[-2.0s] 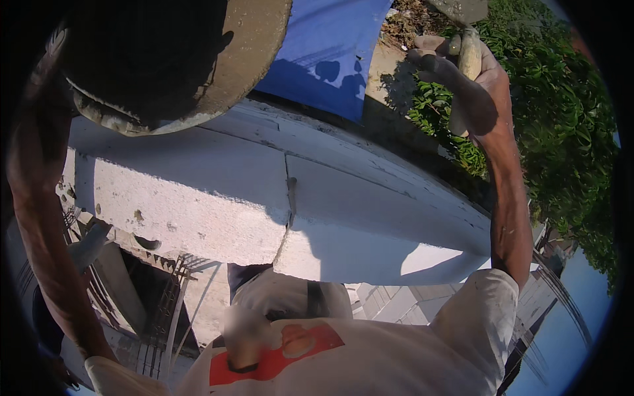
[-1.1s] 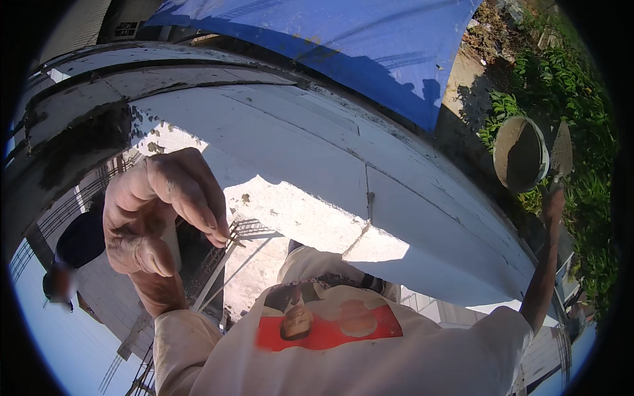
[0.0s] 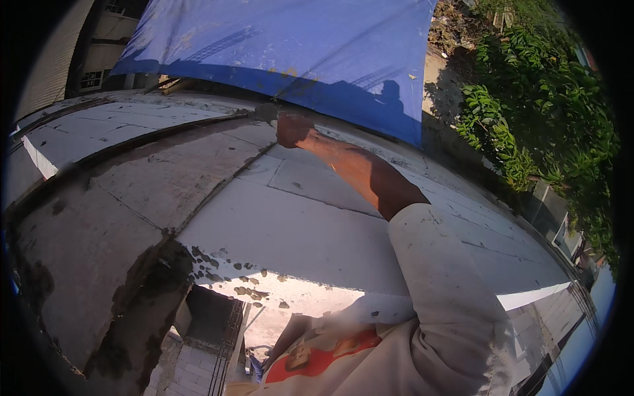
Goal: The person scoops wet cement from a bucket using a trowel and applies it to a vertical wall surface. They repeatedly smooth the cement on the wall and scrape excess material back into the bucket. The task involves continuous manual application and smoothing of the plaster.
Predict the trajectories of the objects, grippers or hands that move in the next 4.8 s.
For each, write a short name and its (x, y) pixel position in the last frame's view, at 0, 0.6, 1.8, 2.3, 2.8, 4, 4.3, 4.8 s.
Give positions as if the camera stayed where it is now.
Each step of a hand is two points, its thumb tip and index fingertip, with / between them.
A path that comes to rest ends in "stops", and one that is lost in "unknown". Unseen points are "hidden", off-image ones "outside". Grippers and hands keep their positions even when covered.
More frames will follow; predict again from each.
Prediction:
pointed steel trowel: (266, 113) (239, 97) (272, 86) (265, 121) (264, 124) (215, 75) (223, 127) (267, 113)
left hand: (313, 270)/(301, 264) (310, 285)/(297, 279) (290, 329)/(275, 323) (299, 333)/(282, 327) (294, 338)/(277, 332) (334, 280)/(312, 273) (334, 266)/(311, 260) (341, 261)/(320, 254)
right hand: (279, 132)/(282, 122) (253, 109)/(264, 109) (277, 120)/(281, 122) (288, 122)/(291, 125) (284, 124)/(289, 129) (250, 130)/(257, 131) (272, 130)/(279, 136) (273, 95)/(272, 99)

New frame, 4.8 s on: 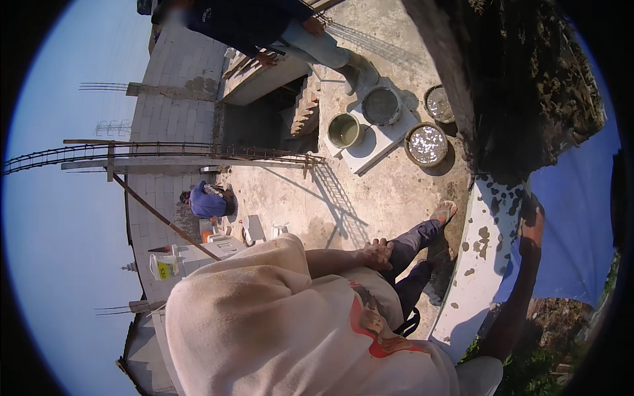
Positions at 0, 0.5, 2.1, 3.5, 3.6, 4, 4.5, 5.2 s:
pointed steel trowel: (526, 188) (559, 161) (535, 164) hidden hidden (422, 192) (405, 156) (405, 174)
bucket of wet cement: (426, 145) (426, 145) (426, 145) (426, 145) (426, 145) (426, 145) (426, 145) (386, 221)
left hand: (390, 268)/(390, 245) (388, 270)/(388, 246) (361, 267)/(364, 239) (374, 265)/(370, 246) (375, 258)/(366, 238) (369, 244)/(361, 224) (367, 247)/(358, 230) (364, 251)/(364, 231)
right hand: (541, 196)/(535, 191) (541, 187)/(533, 183) (509, 175)/(506, 183) (429, 349)/(433, 347) (417, 343)/(422, 342) (414, 223)/(417, 220) (416, 169)/(423, 165) (374, 213)/(379, 215)

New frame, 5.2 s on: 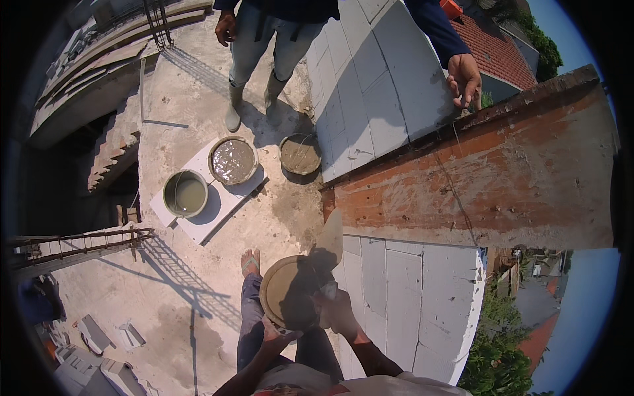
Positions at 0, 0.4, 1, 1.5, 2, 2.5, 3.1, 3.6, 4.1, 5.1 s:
pointed steel trowel: (329, 246) (375, 299) (395, 291) (388, 326) (353, 335) (361, 341) (486, 325) (567, 214) (582, 158) (364, 319)
bucket of wet cement: (295, 293) (309, 319) (323, 316) (326, 302) (333, 300) (332, 297) (314, 291) (291, 291) (313, 291) (334, 299)
left hand: (298, 333)/(272, 313) (328, 369)/(293, 340) (321, 356)/(305, 343) (324, 353)/(312, 337) (326, 351)/(314, 336) (327, 347)/(314, 332) (324, 345)/(315, 328) (309, 338)/(299, 324) (321, 340)/(313, 327) (332, 350)/(323, 334)
right hand: (313, 296)/(314, 295) (346, 352)/(343, 347) (375, 342)/(374, 332) (405, 341)/(407, 336) (359, 343)/(359, 335) (373, 351)/(370, 344) (488, 350)/(489, 353) (568, 243)/(565, 250) (572, 177)/(573, 166) (380, 323)/(382, 316)

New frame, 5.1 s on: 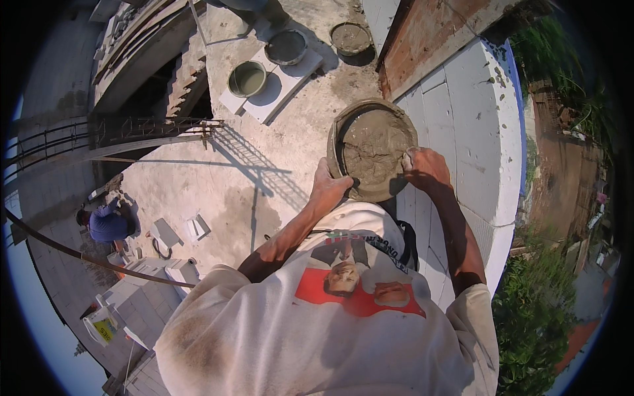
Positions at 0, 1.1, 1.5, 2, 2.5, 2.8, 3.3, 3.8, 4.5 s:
pointed steel trowel: (392, 158) (464, 139) hidden hidden (421, 137) (396, 153) (384, 168) (410, 161) hidden
bucket of wet cement: (372, 149) (360, 140) (362, 137) (370, 139) (369, 142) (375, 146) (370, 142) (368, 139) (359, 135)
left hand: (349, 180)/(343, 162) (340, 168)/(334, 154) (337, 164)/(330, 150) (340, 162)/(333, 151) (345, 170)/(338, 155) (347, 174)/(342, 155) (347, 171)/(340, 155) (343, 167)/(339, 150) (340, 161)/(336, 147)
right hand: (410, 165)/(415, 161) (498, 198)/(498, 198) unknown

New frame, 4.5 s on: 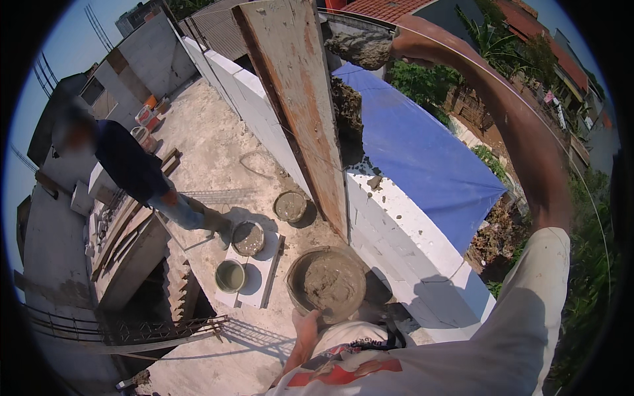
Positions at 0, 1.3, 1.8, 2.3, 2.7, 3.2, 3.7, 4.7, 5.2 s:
pointed steel trowel: (361, 48) (362, 284) (362, 295) (384, 238) (389, 63) (351, 42) (377, 262) (383, 287) (365, 293)
bucket of wet cement: (326, 284) (343, 289) (342, 285) (333, 282) (327, 283) (338, 279) (342, 283) (355, 287) (346, 283)
left hand: (322, 310)/(315, 301) (336, 318)/(326, 308) (333, 315)/(323, 307) (325, 311)/(318, 302) (327, 305)/(320, 297) (328, 307)/(321, 300) (332, 310)/(325, 300) (343, 313)/(334, 301) (337, 309)/(329, 300)
right hand: (410, 52)/(420, 57) (374, 287)/(377, 281) (373, 295)/(375, 286) (432, 255)/(437, 253) (443, 68)/(456, 76) (373, 41)/(387, 48) (393, 279)/(397, 271) (377, 309)/(380, 302) (387, 298)/(388, 288)

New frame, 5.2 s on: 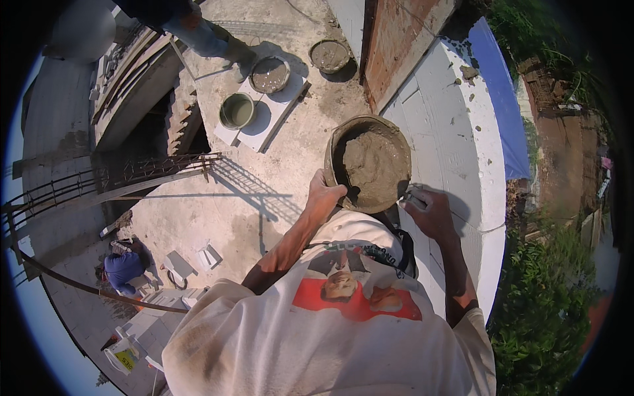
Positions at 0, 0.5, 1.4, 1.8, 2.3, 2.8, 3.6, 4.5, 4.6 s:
pointed steel trowel: (386, 186) (546, 74) hidden (414, 158) (380, 179) (375, 179) hidden (410, 138) (402, 160)
right hand: (407, 206)/(412, 195) (576, 137)/(577, 151) unknown

